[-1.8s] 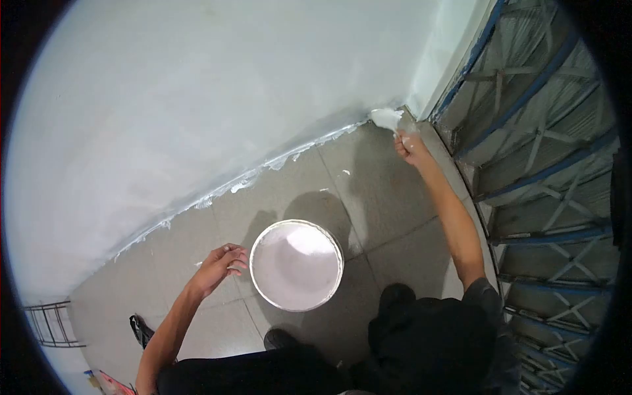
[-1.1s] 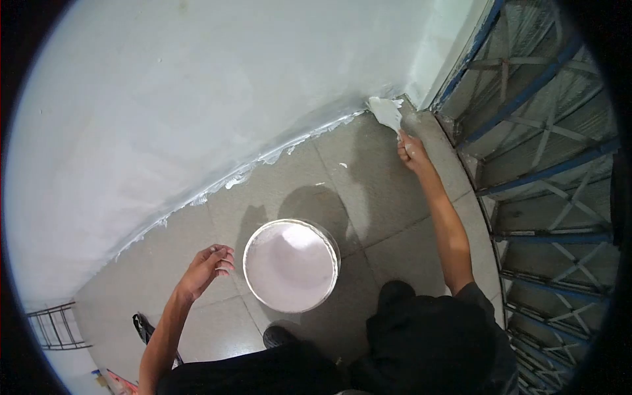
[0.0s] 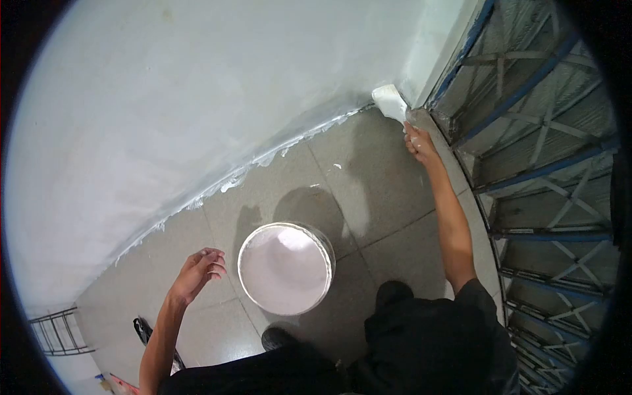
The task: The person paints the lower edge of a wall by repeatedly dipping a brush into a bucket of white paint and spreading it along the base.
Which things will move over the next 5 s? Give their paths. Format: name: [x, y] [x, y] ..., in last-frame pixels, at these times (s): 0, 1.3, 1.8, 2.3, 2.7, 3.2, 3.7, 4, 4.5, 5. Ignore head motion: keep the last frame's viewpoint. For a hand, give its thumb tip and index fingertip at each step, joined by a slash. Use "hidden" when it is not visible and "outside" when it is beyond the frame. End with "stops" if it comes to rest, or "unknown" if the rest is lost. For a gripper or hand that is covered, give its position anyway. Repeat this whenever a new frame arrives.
paint brush: [394, 107] [410, 110] [398, 110] [411, 92] [396, 106] [354, 122] [305, 144] [282, 156] [199, 201] [140, 250]
left hand: [215, 255]/[222, 256] [211, 259]/[219, 259] [210, 258]/[219, 258] [211, 256]/[219, 256] [210, 257]/[218, 257] [208, 257]/[217, 259] [204, 265]/[212, 267] [200, 272]/[208, 273] [216, 322]/[212, 302] [253, 321]/[261, 318]
right hand: [406, 122]/[404, 132] [422, 120]/[420, 130] [408, 118]/[408, 126] [423, 110]/[420, 120] [401, 117]/[399, 124] [360, 130]/[359, 138] [309, 153]/[310, 162] [290, 163]/[293, 171] [220, 197]/[226, 193] [156, 252]/[156, 252]

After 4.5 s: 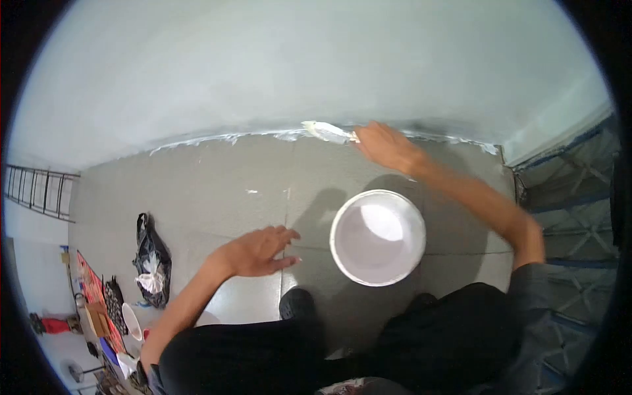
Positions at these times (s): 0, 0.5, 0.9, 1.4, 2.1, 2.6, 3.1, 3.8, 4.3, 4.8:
paint brush: [332, 133] [207, 148] [220, 140] [243, 135] [343, 130] [401, 137] [441, 140] [494, 147] [466, 185] [361, 231]
left hand: [296, 260]/[296, 237] [312, 275]/[315, 275] [322, 278]/[328, 267] [335, 267]/[341, 262] [341, 261]/[343, 270] [345, 255]/[342, 274] [343, 255]/[340, 275] [337, 255]/[337, 269] [330, 255]/[330, 256] [335, 255]/[333, 259]
right hand: [359, 142]/[364, 143] [226, 158]/[226, 158] [223, 156]/[223, 155] [249, 149]/[248, 148] [362, 145]/[361, 142] [416, 151]/[417, 148] [453, 156]/[454, 156] [501, 160]/[501, 162] [511, 211]/[514, 207] [382, 244]/[384, 243]

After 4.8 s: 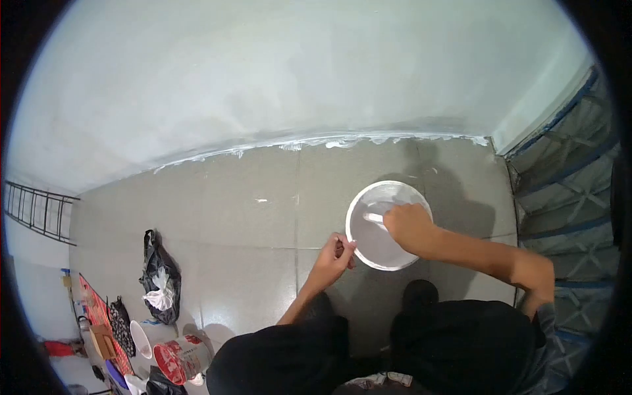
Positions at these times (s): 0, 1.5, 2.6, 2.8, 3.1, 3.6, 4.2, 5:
paint brush: [374, 217] [378, 227] [382, 230] [380, 227] [379, 218] [388, 202] [399, 221] [389, 230]
right hand: [394, 227]/[396, 226] [397, 238]/[397, 237] [406, 237]/[409, 240] [397, 230]/[397, 231] [398, 226]/[399, 227] [403, 220]/[400, 205] [423, 233]/[422, 232] [410, 236]/[413, 235]

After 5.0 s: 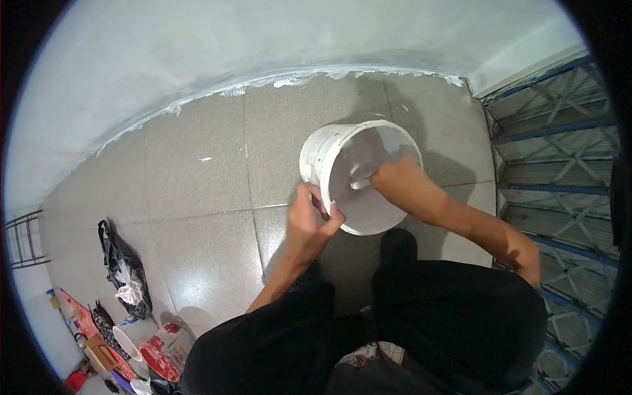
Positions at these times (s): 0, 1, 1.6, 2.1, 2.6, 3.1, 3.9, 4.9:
paint brush: [361, 182] [399, 156] [404, 155] [421, 149] [462, 93] [432, 78] [453, 57] [427, 72]
white paint bucket: [362, 177] [355, 155] [381, 150] [382, 147] [404, 108] [402, 125] [382, 147] [380, 149]
left hand: [333, 204]/[322, 198] [315, 186]/[311, 190] [349, 183]/[344, 186] [351, 180]/[345, 184] [376, 132]/[372, 136] [375, 156]/[371, 162] [352, 181]/[349, 184] [350, 184]/[351, 177]
right hand: [388, 189]/[391, 186] [435, 182]/[429, 177] [441, 190]/[439, 177] [453, 172]/[449, 189] [490, 132]/[487, 150] [450, 93]/[446, 100] [470, 76]/[465, 85] [433, 92]/[430, 99]

